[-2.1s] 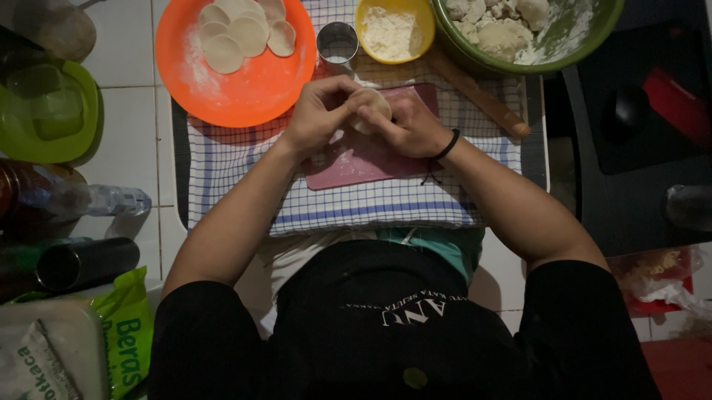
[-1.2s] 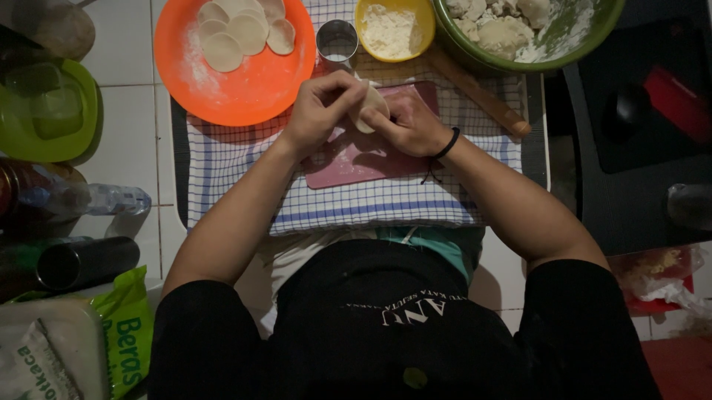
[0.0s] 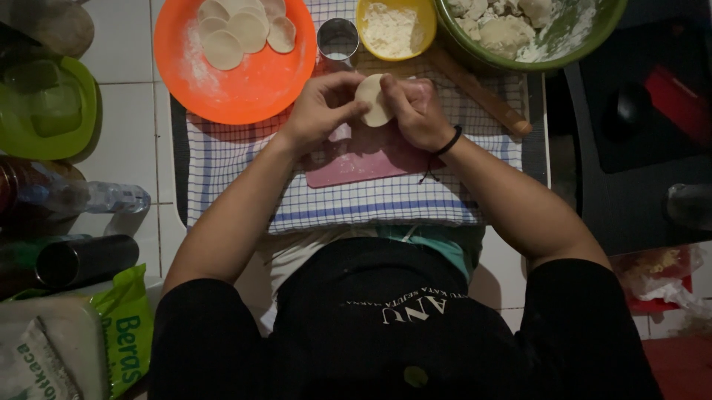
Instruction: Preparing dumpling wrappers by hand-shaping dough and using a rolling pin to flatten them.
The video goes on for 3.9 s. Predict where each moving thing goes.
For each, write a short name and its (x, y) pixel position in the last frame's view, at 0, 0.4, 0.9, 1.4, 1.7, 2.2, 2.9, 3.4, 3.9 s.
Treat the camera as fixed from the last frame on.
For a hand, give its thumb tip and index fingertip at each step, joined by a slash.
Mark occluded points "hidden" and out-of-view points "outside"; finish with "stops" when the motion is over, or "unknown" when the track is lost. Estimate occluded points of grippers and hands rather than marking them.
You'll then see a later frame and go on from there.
left hand: (366, 109)/(373, 87) (370, 113)/(374, 88) (356, 87)/(365, 78) (360, 96)/(365, 82) (361, 96)/(366, 84) (363, 101)/(365, 95) (364, 98)/(369, 92) (362, 95)/(363, 95) (366, 108)/(366, 103)
right hand: (386, 83)/(394, 115) (383, 86)/(386, 110) (374, 97)/(380, 116) (378, 92)/(378, 110) (378, 94)/(384, 113) (376, 97)/(380, 112) (384, 84)/(390, 112) (380, 92)/(385, 114) (385, 90)/(388, 112)

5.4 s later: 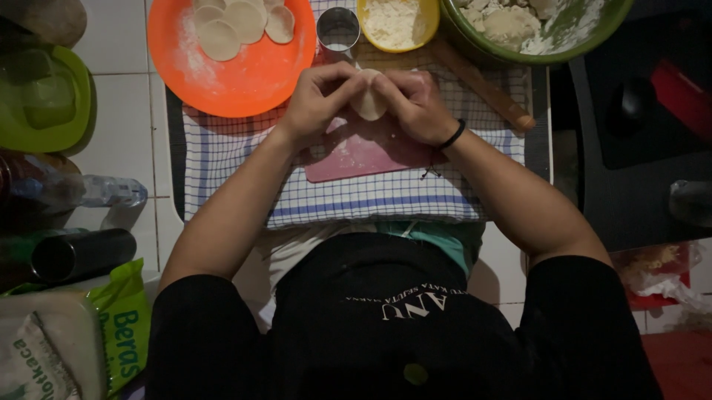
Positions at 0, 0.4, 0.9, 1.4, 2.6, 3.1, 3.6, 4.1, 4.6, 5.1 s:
right hand: (379, 83)/(385, 105) (370, 102)/(372, 111) (364, 102)/(368, 115) (365, 108)/(375, 120) (359, 115)/(369, 124) (371, 99)/(371, 106) (375, 93)/(378, 110) (382, 81)/(385, 107) (377, 91)/(382, 108) (381, 87)/(383, 104)

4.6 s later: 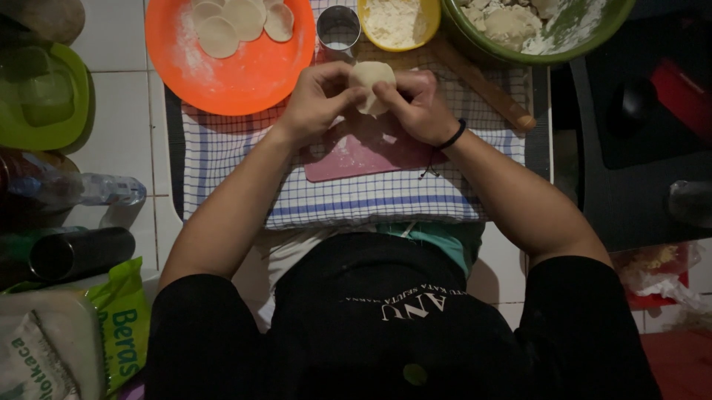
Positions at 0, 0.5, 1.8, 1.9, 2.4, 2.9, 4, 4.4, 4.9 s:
round dough wrapper: (373, 87) (375, 86) (369, 93) (369, 94) (371, 97) (370, 98) (374, 93) (368, 98) (367, 108)
left hand: (364, 96)/(367, 85) (363, 95)/(360, 98) (357, 78)/(362, 91) (359, 82)/(365, 89) (360, 85)/(369, 85) (361, 84)/(366, 82) (365, 90)/(372, 84) (359, 83)/(365, 85) (364, 90)/(371, 91)
right hand: (377, 90)/(382, 107) (381, 86)/(383, 103) (369, 99)/(372, 111) (367, 102)/(373, 114) (368, 105)/(375, 120) (372, 92)/(377, 112) (383, 79)/(386, 102) (376, 88)/(380, 106) (371, 99)/(375, 119)

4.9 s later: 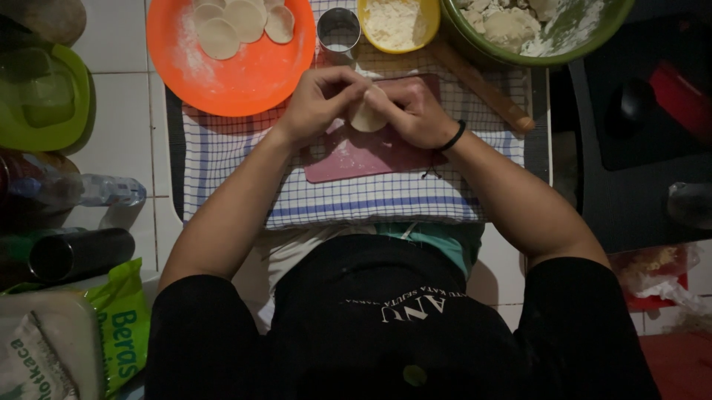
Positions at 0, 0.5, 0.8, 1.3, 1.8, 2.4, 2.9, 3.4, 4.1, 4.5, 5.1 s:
round dough wrapper: (367, 109) (366, 112) (368, 107) (366, 102) (365, 103) (367, 85) (372, 92) (369, 102) (374, 119) (376, 126) (377, 138)
left hand: (364, 91)/(372, 92) (364, 92)/(366, 95) (362, 85)/(365, 89) (362, 90)/(360, 91) (365, 96)/(364, 94) (365, 91)/(366, 68) (359, 85)/(366, 89) (365, 101)/(369, 98) (365, 121)/(369, 98) (362, 127)/(363, 103) (365, 140)/(368, 121)
right hand: (371, 100)/(375, 120) (368, 101)/(374, 118) (370, 101)/(368, 110) (365, 110)/(374, 122) (362, 115)/(360, 116) (370, 104)/(368, 111) (369, 114)/(371, 121) (376, 100)/(380, 115) (387, 115)/(382, 107) (389, 124)/(389, 121) unknown

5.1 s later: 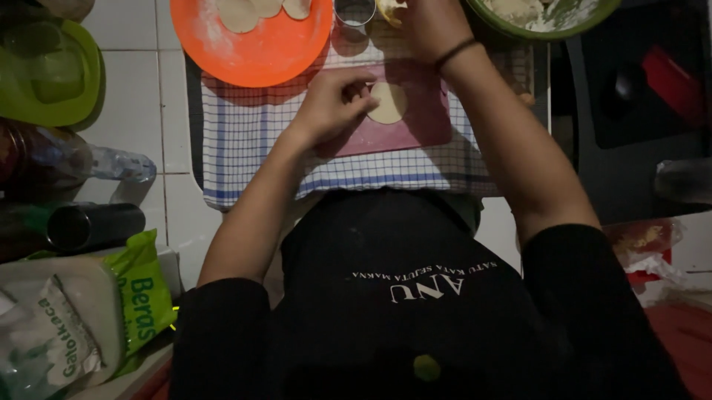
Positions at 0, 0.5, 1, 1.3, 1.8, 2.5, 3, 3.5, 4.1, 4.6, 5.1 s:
round dough wrapper: (386, 102) (381, 105) (381, 108) (384, 104) (348, 106) (340, 109) (336, 101) (342, 102) (381, 103) stops
left hand: (373, 105)/(377, 84) (377, 104)/(369, 85) (382, 97)/(375, 97) (385, 95)/(380, 92) (339, 94)/(337, 87) (325, 97)/(323, 92) (321, 91)/(321, 85) (331, 91)/(329, 87) (381, 112)/(380, 79) (382, 119)/(379, 91) (384, 119)/(381, 98)

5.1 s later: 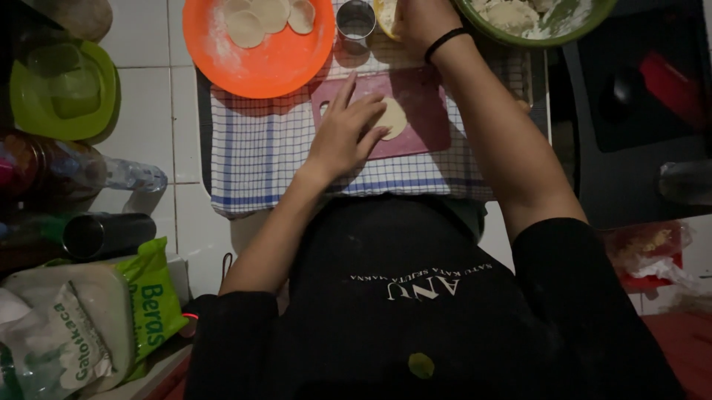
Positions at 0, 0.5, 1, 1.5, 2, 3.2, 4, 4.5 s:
left hand: (386, 130)/(384, 109) (385, 128)/(381, 110) (366, 109)/(372, 96) (368, 111)/(373, 99) (368, 110)/(374, 102) (366, 110)/(372, 100) (366, 111)/(373, 100) (392, 134)/(380, 104)
right hand: (402, 25)/(407, 23) (404, 17)/(406, 15) (400, 95)/(396, 92) (399, 117)/(387, 99) (371, 164)/(376, 111) (372, 154)/(380, 106) (377, 154)/(384, 110) (490, 102)/(500, 90)

